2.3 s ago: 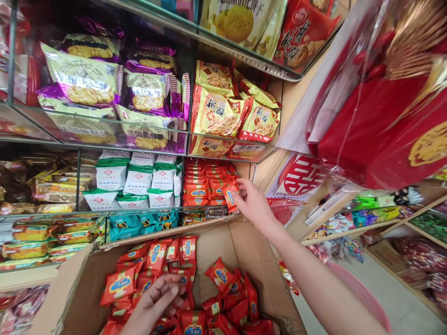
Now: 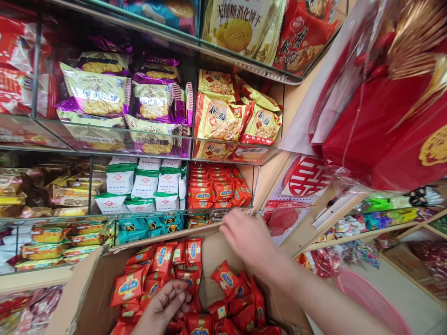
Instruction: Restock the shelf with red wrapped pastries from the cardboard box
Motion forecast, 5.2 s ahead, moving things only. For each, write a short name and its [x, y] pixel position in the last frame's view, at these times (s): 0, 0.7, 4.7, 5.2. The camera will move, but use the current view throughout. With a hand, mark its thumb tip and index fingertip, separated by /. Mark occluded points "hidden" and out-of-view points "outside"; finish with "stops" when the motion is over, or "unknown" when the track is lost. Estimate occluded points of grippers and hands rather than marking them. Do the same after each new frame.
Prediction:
red wrapped pastry: [226, 277] [197, 284] [220, 190] [223, 192]
left hand: [185, 291]/[188, 288] [198, 286]/[199, 266] unknown
right hand: [224, 226]/[226, 227] [199, 306]/[192, 262] [218, 199]/[221, 189] [189, 303]/[193, 285]

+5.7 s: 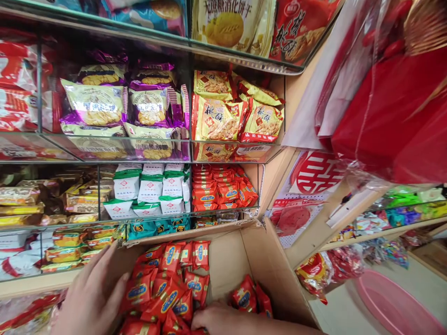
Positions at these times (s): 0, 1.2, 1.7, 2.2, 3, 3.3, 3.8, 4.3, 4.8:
red wrapped pastry: [196, 286] [196, 286] [196, 286] [196, 286] [196, 286] [197, 284] [199, 281] [190, 277] [197, 308]
right hand: outside [225, 186]/[230, 174] [202, 155]/[204, 147] [203, 155]/[202, 150] [203, 197]/[202, 194] [174, 334]/[179, 289] [200, 278]/[201, 266] [200, 280]/[202, 272] [200, 294]/[196, 286]

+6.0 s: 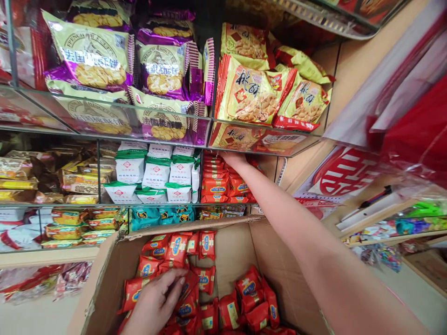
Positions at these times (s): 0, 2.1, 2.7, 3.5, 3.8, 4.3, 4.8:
red wrapped pastry: [249, 285] [249, 285] [249, 285] [241, 293] [238, 296] [232, 301] [213, 269]
open cardboard box: [204, 281] [204, 281] [204, 281] [201, 278] [196, 280] [188, 280] [188, 280]
left hand: [183, 280]/[188, 276] [182, 286]/[188, 281] [182, 286]/[188, 281] [120, 279]/[113, 259] [109, 279]/[109, 258] [120, 272]/[116, 237] [210, 255]/[208, 254]

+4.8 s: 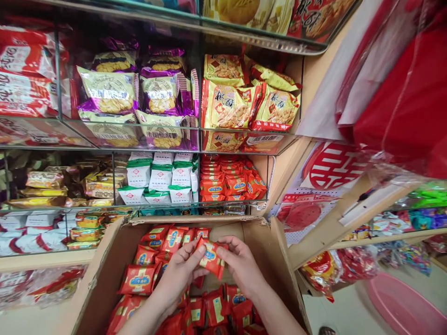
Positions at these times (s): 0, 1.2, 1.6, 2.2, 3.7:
red wrapped pastry: [212, 258] [217, 159] [215, 160] [211, 162] [217, 162]
left hand: [208, 245]/[207, 246] [174, 251]/[170, 232] [176, 250]/[174, 232] [174, 252]/[175, 232] [162, 265]/[162, 245]
right hand: [218, 248]/[218, 240] [216, 156]/[219, 150] unknown

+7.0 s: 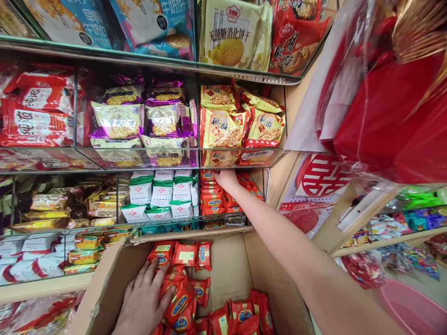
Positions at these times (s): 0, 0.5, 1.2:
right hand: [212, 171]/[213, 167] [210, 176]/[215, 177] [239, 324]/[232, 308]

